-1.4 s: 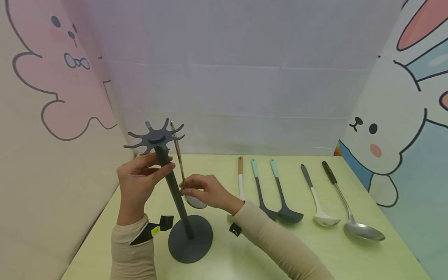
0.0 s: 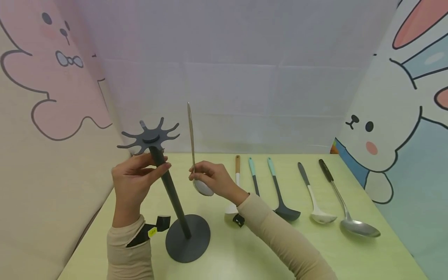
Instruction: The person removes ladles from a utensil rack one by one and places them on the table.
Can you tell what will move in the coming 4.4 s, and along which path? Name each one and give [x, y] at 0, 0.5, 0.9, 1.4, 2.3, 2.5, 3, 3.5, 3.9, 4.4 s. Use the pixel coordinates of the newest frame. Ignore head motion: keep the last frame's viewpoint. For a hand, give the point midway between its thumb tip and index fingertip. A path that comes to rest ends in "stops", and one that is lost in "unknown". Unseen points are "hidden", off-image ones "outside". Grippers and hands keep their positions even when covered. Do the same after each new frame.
small all-steel ladle: [193, 157] [208, 153] [214, 155] [215, 165] [216, 180] [215, 183] [216, 188] [217, 192] stops
dark gray utensil rack: [172, 191] [172, 192] [171, 192] [171, 191] [171, 192] [171, 192] [171, 191] [171, 191] [171, 191] [163, 188]
left hand: [165, 161] [163, 162] [163, 162] [164, 162] [164, 162] [163, 162] [163, 163] [163, 160] [164, 160] [154, 158]
right hand: [190, 175] [201, 163] [209, 165] [212, 174] [214, 191] [214, 194] [215, 199] stops

